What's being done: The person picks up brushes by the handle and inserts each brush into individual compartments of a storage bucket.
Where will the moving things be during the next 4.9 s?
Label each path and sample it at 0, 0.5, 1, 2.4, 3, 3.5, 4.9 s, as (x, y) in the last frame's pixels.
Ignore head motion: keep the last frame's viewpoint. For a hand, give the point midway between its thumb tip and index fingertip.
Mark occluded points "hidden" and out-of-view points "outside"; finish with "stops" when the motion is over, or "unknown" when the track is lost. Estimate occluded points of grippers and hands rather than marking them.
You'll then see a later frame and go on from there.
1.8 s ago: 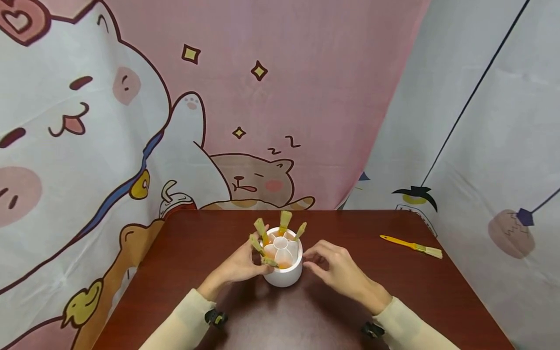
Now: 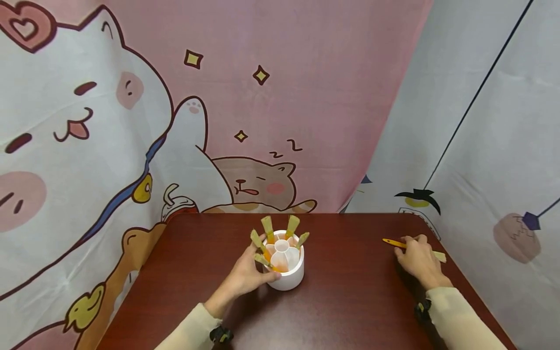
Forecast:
yellow-handled paintbrush: (415, 249) (416, 247) (401, 249) (393, 252) (389, 247) (384, 247) (355, 250)
right hand: (406, 245) (405, 247) (397, 255) (396, 249) (393, 244) (385, 238) (354, 242)

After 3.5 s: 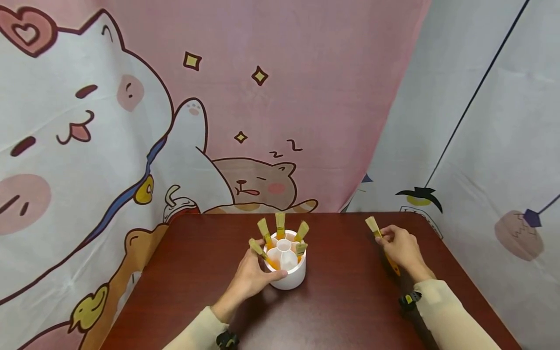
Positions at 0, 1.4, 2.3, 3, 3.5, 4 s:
yellow-handled paintbrush: (384, 246) (350, 247) (312, 259) (296, 261) (291, 263) (289, 265)
right hand: (386, 237) (354, 241) (319, 263) (302, 265) (299, 267) (298, 268)

